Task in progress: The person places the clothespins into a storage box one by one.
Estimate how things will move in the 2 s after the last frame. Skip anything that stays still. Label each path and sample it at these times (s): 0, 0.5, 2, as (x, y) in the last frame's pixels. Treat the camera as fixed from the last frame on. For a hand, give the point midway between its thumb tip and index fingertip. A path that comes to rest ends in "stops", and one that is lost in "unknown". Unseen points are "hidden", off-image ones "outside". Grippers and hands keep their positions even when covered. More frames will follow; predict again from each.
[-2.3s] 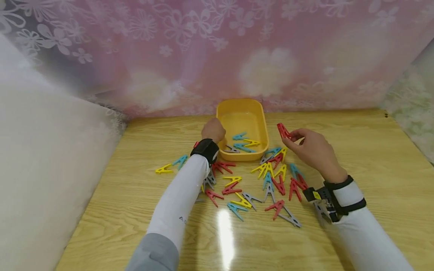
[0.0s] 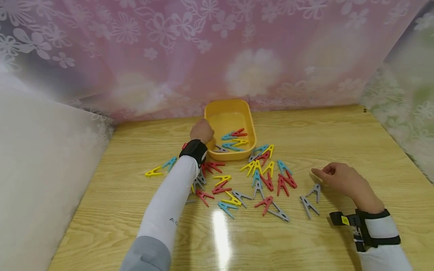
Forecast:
gray clothespin: (315, 191) (314, 191) (233, 131)
right hand: (320, 173) (323, 195) (240, 140)

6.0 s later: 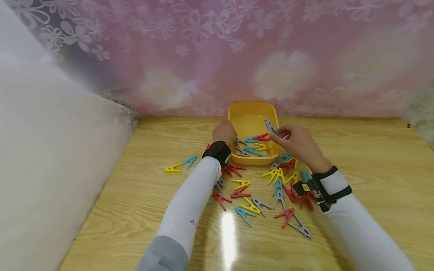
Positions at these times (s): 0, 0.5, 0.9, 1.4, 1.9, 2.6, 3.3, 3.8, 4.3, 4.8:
gray clothespin: (271, 127) (248, 138) (248, 138) (248, 138) (248, 138) (248, 138) (248, 138) (248, 138) (248, 138) hidden
blue clothespin: (307, 177) (307, 177) (307, 177) (307, 177) (308, 175) (307, 153) (260, 148) stops
right hand: (276, 136) (273, 136) (301, 145) (313, 175) (314, 185) (311, 160) (272, 139) (295, 147) (312, 173) (313, 185)

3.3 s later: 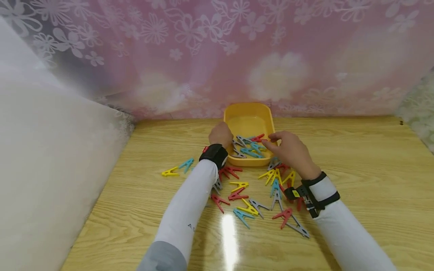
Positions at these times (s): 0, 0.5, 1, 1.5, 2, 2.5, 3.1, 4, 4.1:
red clothespin: (312, 191) (312, 191) (312, 191) (309, 184) (309, 182) (295, 140) (252, 139) stops
right hand: (269, 141) (292, 148) (309, 174) (310, 186) (307, 183) (293, 142) (264, 133) (307, 161) (308, 164)

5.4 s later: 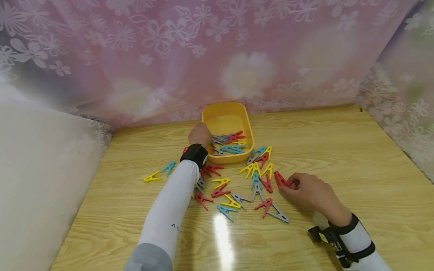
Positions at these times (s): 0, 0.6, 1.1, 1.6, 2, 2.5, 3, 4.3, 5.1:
red clothespin: (281, 180) (268, 142) (247, 131) (236, 149) stops
gray clothespin: (280, 215) (280, 215) (280, 215) (280, 215) (280, 215) (280, 215) (280, 215) (275, 206) (279, 197)
right hand: (286, 189) (272, 150) (251, 137) (249, 138) (262, 144) (273, 154) (273, 162) (274, 206) (276, 199)

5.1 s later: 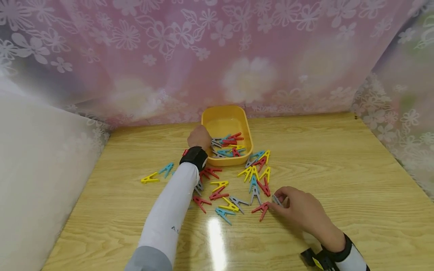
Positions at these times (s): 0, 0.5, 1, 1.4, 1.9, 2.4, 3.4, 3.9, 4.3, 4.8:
gray clothespin: (277, 200) (256, 149) (224, 143) hidden hidden hidden hidden hidden hidden hidden
yellow clothespin: (266, 174) (266, 174) (266, 174) (266, 174) (266, 174) (265, 173) (272, 172) (257, 139) (232, 144) (236, 143)
right hand: (274, 202) (255, 152) (227, 144) (243, 136) (269, 150) (269, 172) (271, 175) (253, 140) (234, 136) (251, 136)

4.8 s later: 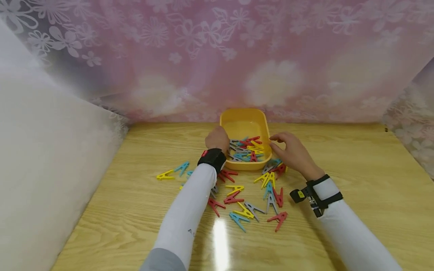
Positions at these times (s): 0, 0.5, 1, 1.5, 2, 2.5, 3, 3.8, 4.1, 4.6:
yellow clothespin: (283, 163) (282, 162) (287, 160) (301, 173) (296, 170) (296, 159) (266, 137) (254, 143) stops
right hand: (272, 142) (287, 160) (291, 165) (300, 175) (292, 173) (291, 160) (261, 138) (272, 144) (278, 157) (277, 173)

